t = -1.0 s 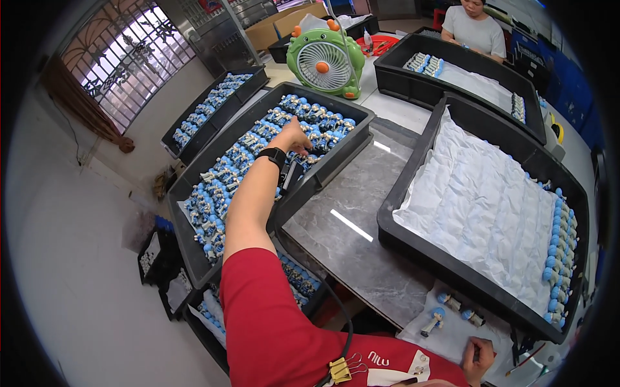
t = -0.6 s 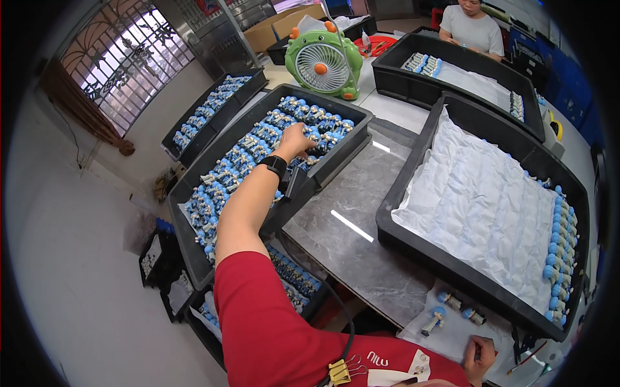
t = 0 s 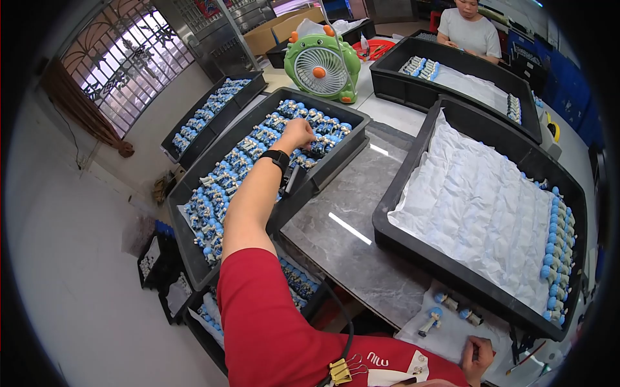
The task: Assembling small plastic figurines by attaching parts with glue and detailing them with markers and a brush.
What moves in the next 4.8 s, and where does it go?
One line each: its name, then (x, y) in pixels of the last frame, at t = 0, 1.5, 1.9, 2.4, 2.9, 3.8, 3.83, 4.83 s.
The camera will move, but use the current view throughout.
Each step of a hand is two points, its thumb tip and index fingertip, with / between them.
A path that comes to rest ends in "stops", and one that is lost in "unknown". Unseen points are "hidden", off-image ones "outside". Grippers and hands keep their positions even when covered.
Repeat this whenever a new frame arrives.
blue-haired figurine with cream cape: (471, 315) (471, 315) (471, 315) (459, 342) (456, 344) stops
slim black pen-like tool: hidden (514, 341) (514, 341) (514, 341) (514, 332) (458, 353) (458, 353) (473, 354)
left hand: (312, 137)/(308, 136) (374, 229)/(391, 209) (422, 355)/(434, 345) (458, 340)/(465, 321) (457, 339)/(466, 328) (457, 335)/(464, 325) stops
right hand: (473, 343)/(474, 340) (472, 343)/(474, 338) (474, 325)/(484, 310) (456, 360)/(464, 351) (514, 342)/(520, 334) (460, 362)/(464, 342) (460, 362)/(463, 342) (470, 359)/(476, 342)

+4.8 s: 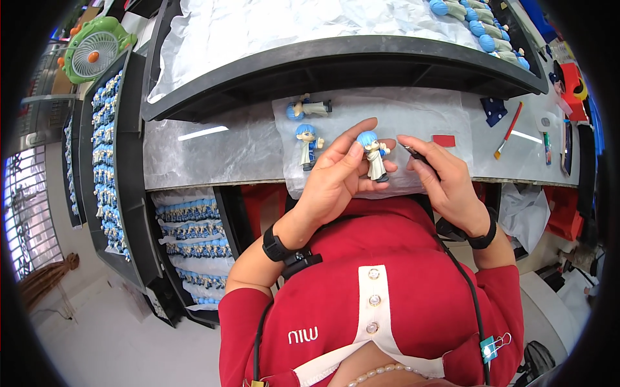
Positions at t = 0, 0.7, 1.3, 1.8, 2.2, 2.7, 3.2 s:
blue-haired figurine with cream cape: (373, 156) (371, 161) (368, 161) (372, 164) (380, 164) (384, 156) (184, 155)
slim black pen-like tool: (417, 155) (437, 151) (465, 139) (484, 131) stops
left hand: (359, 140)/(373, 122) (361, 144)/(375, 128) (355, 140)/(383, 134) (361, 149)/(383, 132) (365, 142)/(389, 125) (377, 148)/(384, 117) (191, 153)/(180, 143)
right hand: (420, 164)/(405, 137) (435, 158)/(423, 132) (472, 127)/(465, 106) (397, 205)/(401, 138) (387, 190)/(392, 135) (389, 194)/(391, 127) (419, 165)/(409, 126)

